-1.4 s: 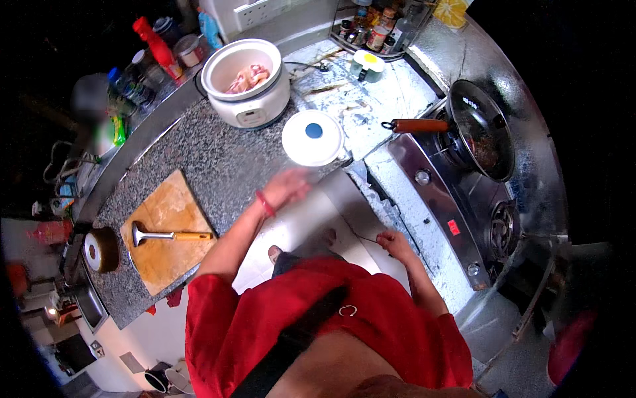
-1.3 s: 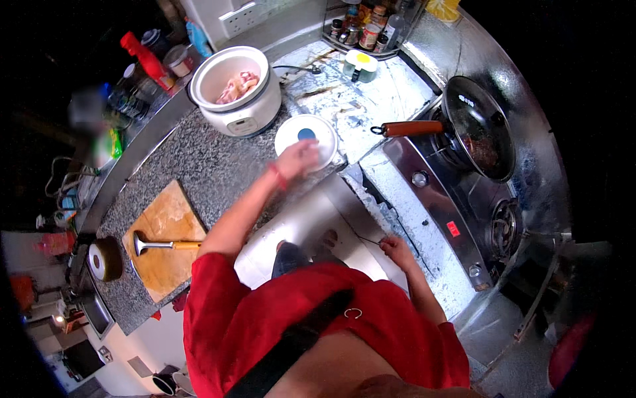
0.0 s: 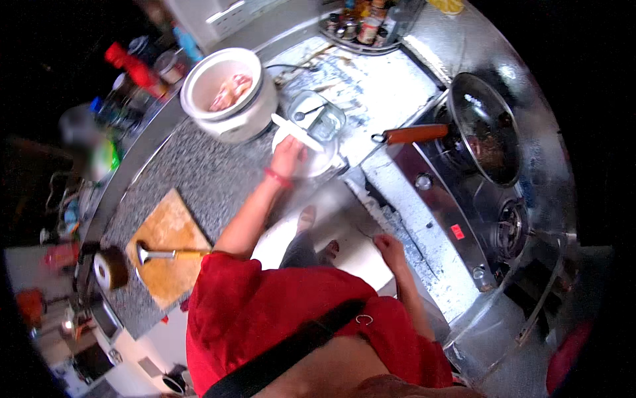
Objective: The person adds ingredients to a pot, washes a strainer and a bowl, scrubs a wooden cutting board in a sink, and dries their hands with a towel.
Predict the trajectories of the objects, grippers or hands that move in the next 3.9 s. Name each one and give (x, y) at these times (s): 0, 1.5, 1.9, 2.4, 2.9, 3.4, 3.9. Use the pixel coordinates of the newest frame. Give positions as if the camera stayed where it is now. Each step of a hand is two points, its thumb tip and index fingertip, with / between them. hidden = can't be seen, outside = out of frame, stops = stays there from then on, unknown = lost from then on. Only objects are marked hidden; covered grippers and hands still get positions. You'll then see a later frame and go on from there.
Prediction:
seasoning box with white and yellow lid: (310, 121) (218, 224) (214, 216) (196, 197) (184, 188) (187, 183) (190, 188)
small metal spoon: (309, 111) (240, 193) (242, 191) (234, 159) (236, 79) (235, 61) hidden
left hand: (302, 138)/(308, 143) (233, 229)/(233, 225) (226, 226)/(228, 220) (216, 205)/(224, 204) (212, 206)/(218, 204) stops
right hand: (377, 241)/(377, 240) (254, 194)/(252, 188) (256, 194)/(255, 188) (249, 159)/(249, 154) (250, 78)/(253, 73) (250, 60)/(253, 57) (248, 134)/(246, 130)

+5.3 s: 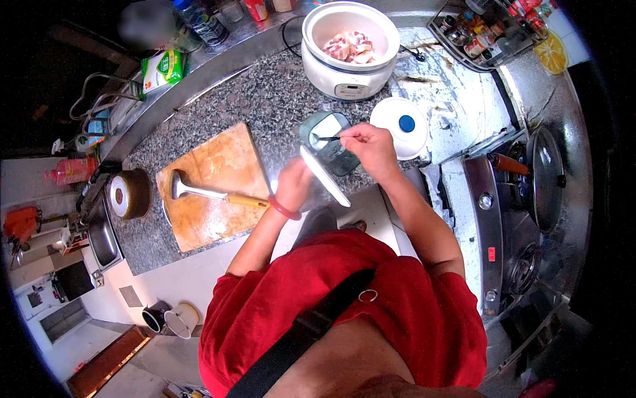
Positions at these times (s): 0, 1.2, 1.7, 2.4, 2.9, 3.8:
seasoning box with white and yellow lid: (328, 147) (330, 139) (382, 132) (449, 71) (449, 62) (449, 62)
small metal spoon: (329, 138) (377, 64) hidden hidden hidden hidden
left hand: (312, 169)/(314, 164) (312, 160)/(316, 157) (356, 148)/(358, 154) (443, 71)/(443, 81) (430, 63)/(425, 57) (434, 100)/(432, 94)
right hand: (344, 142)/(344, 136) (402, 77)/(402, 74) (424, 143)/(425, 130) (410, 287)/(409, 286) (467, 326)/(466, 324) unknown

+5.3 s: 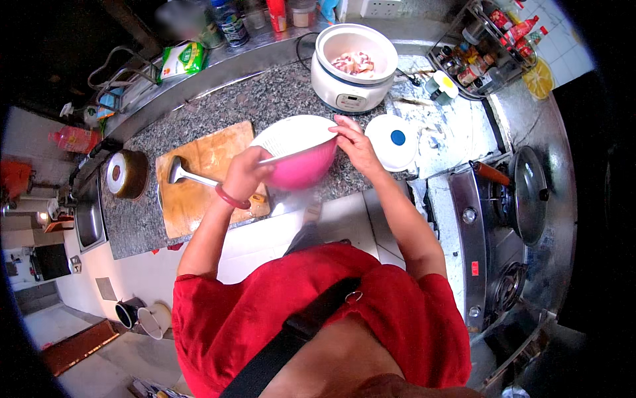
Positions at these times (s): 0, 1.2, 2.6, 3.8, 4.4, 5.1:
pink plastic bowl: (299, 166) hidden (287, 147) stops
white plastic strainer: (294, 136) (284, 146) (200, 278) (110, 307) (80, 278) (69, 244)
left hand: (271, 170)/(270, 164) (253, 163)/(246, 157) (235, 300)/(217, 282) (137, 317)/(133, 309) (103, 293)/(100, 288) (90, 256)/(87, 247)
right hand: (339, 141)/(332, 130) (335, 146)/(343, 141) (221, 239)/(223, 236) (103, 287)/(106, 287) (97, 238)/(100, 239) (98, 250)/(107, 242)

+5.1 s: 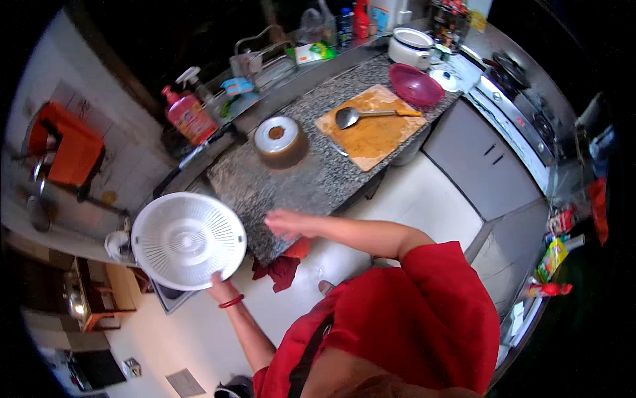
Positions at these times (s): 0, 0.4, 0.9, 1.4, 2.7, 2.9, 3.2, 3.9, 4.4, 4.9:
pink plastic bowl: (415, 86) (415, 86) (415, 86) (415, 86) (416, 86) (406, 98) (405, 99) (411, 98) (405, 122) (396, 119)
white plastic strainer: (189, 241) (391, 135) (435, 81) (412, 27) (416, 33) stops
left hand: (218, 272)/(207, 264) (378, 173)/(375, 169) (413, 103)/(411, 102) (400, 43)/(399, 44) (396, 75)/(396, 77) (393, 94)/(393, 96) (408, 96)/(405, 97) (415, 83)/(412, 85) (403, 121)/(402, 123) (207, 236)/(200, 235)
right hand: (267, 220)/(268, 220) (411, 169)/(406, 170) (461, 123)/(455, 125) (470, 142)/(467, 144) (444, 103)/(443, 108) (435, 98)/(434, 104) (433, 100)/(431, 104) (445, 103)/(442, 100) (444, 125)/(440, 123) (430, 130)/(426, 128)

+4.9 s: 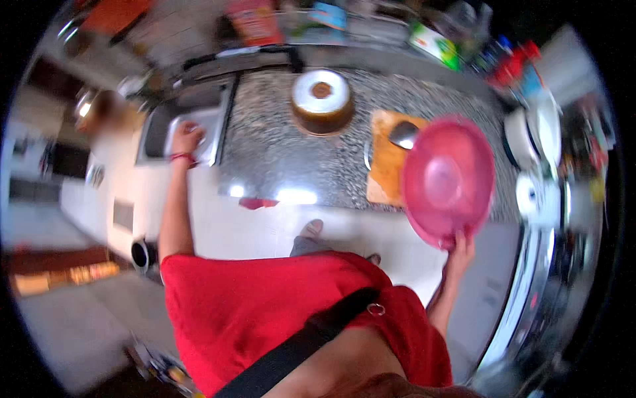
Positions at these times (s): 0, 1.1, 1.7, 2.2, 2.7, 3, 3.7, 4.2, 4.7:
pink plastic bowl: (448, 181) (497, 293) hidden hidden hidden hidden hidden hidden hidden
metal spatula with yellow handle: (407, 135) (407, 135) (407, 135) (407, 135) (407, 135) (407, 135) (407, 135) (407, 135) (420, 153)
left hand: (191, 136)/(186, 132) (487, 258)/(493, 255) (571, 338)/(571, 339) unknown
right hand: (459, 231)/(460, 223) (509, 346)/(511, 339) (456, 390)/(456, 387) (438, 383)/(439, 381) (438, 386)/(439, 383) (436, 384)/(437, 382) (453, 351)/(451, 348) (463, 291)/(461, 290) (458, 202)/(462, 191)

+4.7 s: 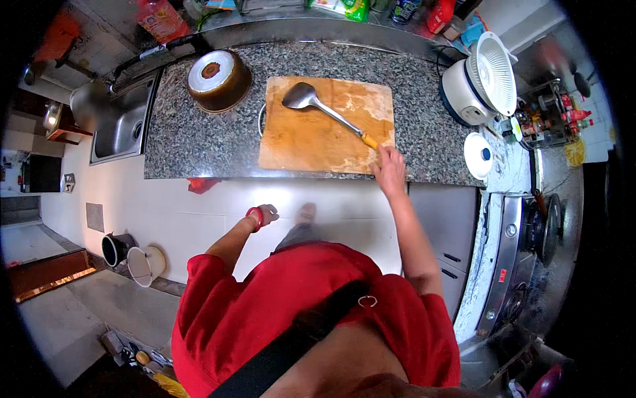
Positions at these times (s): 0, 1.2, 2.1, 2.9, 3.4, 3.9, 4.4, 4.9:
metal spatula with yellow handle: (336, 116) (376, 75) (384, 79) stops
wooden cutting board: (327, 125) (327, 125) (322, 147) (365, 113) (295, 150) (179, 244) (102, 200) (98, 148)
left hand: (278, 217)/(275, 213) (312, 192)/(316, 191) (333, 188)/(335, 181) (368, 180)/(365, 155) (204, 248)/(226, 196) (166, 309)/(162, 282) (101, 237)/(97, 221) (96, 164)/(96, 156)
right hand: (378, 164)/(382, 151) (393, 98)/(394, 89) (400, 152)/(389, 154) (421, 174)/(405, 155) (397, 158)/(369, 147) (210, 165)/(206, 175) (140, 110)/(144, 112) (113, 87)/(118, 91)

